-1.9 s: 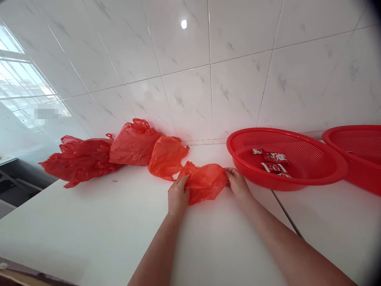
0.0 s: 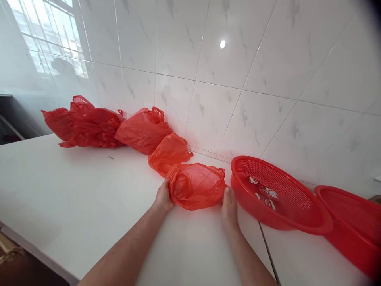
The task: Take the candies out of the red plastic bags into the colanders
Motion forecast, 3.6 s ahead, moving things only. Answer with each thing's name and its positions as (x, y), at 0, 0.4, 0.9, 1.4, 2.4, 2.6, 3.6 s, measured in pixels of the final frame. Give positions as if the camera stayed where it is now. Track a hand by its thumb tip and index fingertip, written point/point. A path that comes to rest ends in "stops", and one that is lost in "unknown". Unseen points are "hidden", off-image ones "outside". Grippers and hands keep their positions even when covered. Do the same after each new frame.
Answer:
red plastic bag: (197, 186) (195, 187) (195, 194) (200, 192) (197, 189) stops
red plastic colander: (277, 195) (277, 195) (277, 195) (277, 195) (340, 268) outside outside
bunch of red and white wrapped candies: (264, 194) (264, 194) (264, 194) (264, 194) (264, 194) (264, 194) outside
left hand: (175, 177)/(177, 178) (177, 177)/(181, 177) (182, 180)/(184, 182) (182, 179)/(184, 179) (182, 179)/(184, 177) (182, 179)/(183, 177) (181, 180)/(181, 179)
right hand: (226, 189)/(225, 183) (203, 200)/(199, 189) (208, 198)/(213, 187) (242, 189)/(244, 181) outside/(272, 267) outside/(284, 271) outside/(314, 282)

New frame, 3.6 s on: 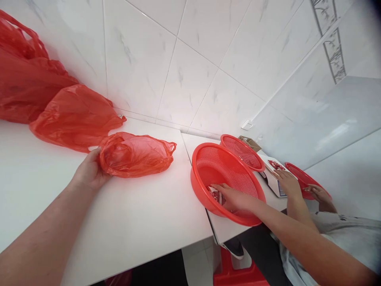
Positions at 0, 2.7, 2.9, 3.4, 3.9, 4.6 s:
bunch of red and white wrapped candies: (216, 194) (137, 157) stops
right hand: (223, 202)/(215, 184) (144, 157)/(136, 140) (154, 154)/(149, 146) (176, 176)/(171, 168) (165, 156)/(173, 149) (161, 155)/(166, 148)

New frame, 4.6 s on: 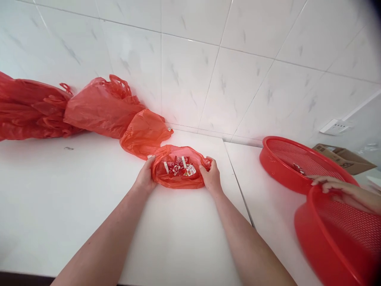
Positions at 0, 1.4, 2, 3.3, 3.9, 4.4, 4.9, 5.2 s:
red plastic bag: (180, 168) (183, 168) (188, 167) (186, 178) (180, 193) (183, 196) (190, 186) (188, 178)
left hand: (158, 156)/(163, 155) (159, 161)/(150, 152) (168, 160)/(159, 149) (173, 169)/(168, 170) (164, 160)/(160, 169) (179, 169)/(172, 173) (186, 179)/(181, 160) (171, 164)/(174, 165)
right hand: (202, 166)/(206, 158) (215, 163)/(214, 162) (218, 157)/(217, 163) (205, 152)/(203, 153) (183, 170)/(176, 161) (180, 171)/(177, 162) unknown

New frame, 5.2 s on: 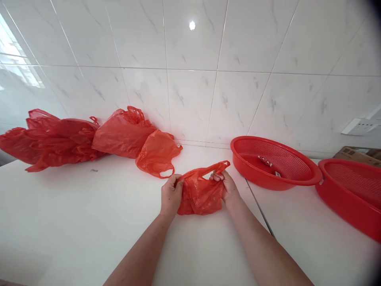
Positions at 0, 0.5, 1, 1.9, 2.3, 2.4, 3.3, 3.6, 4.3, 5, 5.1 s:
red plastic bag: (201, 194) (200, 198) (198, 204) (194, 208) (197, 212) (197, 212) (200, 190) (199, 192) (199, 195) (81, 196) (81, 196)
left hand: (183, 181)/(185, 181) (186, 185)/(190, 181) (191, 184)/(193, 182) (183, 179)/(190, 179) (194, 187)/(200, 182) (194, 187)/(199, 182) (178, 180)/(179, 182) (178, 178)/(178, 176) (190, 189)/(192, 189) (104, 171)/(60, 164) (135, 172)/(116, 158)
right hand: (218, 167)/(223, 178) (206, 173)/(203, 175) (195, 182)/(193, 180) (190, 191)/(188, 177) (197, 186)/(195, 187) (199, 185)/(194, 184) (228, 176)/(228, 172) (225, 174)/(224, 172) (201, 185)/(197, 185) (201, 182)/(200, 186) (202, 182)/(200, 185)

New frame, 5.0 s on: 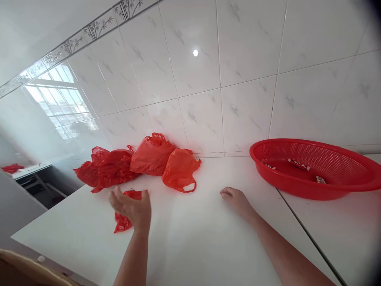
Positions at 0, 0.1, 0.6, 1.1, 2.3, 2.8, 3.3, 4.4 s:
red plastic bag: (180, 169) (180, 169) (188, 169) (221, 170) (217, 179) (222, 183) (214, 187) (208, 179)
red plastic colander: (314, 168) (314, 168) (314, 168) (314, 168) (314, 168) (314, 168) (299, 165) outside
left hand: (141, 188)/(114, 185) (162, 187)/(148, 177) (189, 182)/(186, 179) (214, 186)/(217, 186) (200, 184)/(201, 184) (198, 184)/(202, 182) (192, 182)/(194, 179) (191, 181)/(191, 177)

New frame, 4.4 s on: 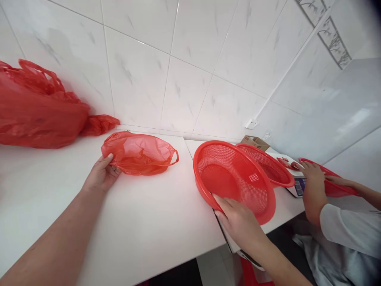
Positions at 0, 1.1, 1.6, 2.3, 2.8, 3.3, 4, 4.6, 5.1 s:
red plastic bag: (139, 153) (140, 153) (140, 154) (145, 156) (147, 159) (140, 161) (146, 163) (146, 162) (144, 165)
red plastic colander: (234, 182) (234, 191) stops
bunch of red and white wrapped candies: hidden hidden hidden (220, 184) (162, 153) (140, 160) stops
left hand: (115, 156)/(116, 151) (116, 156)/(116, 152) (116, 156)/(117, 152) (120, 157)/(121, 153) (121, 159)/(124, 154) (116, 158)/(121, 154) (107, 155)/(109, 157) (84, 152)/(102, 152) (110, 157)/(112, 155)

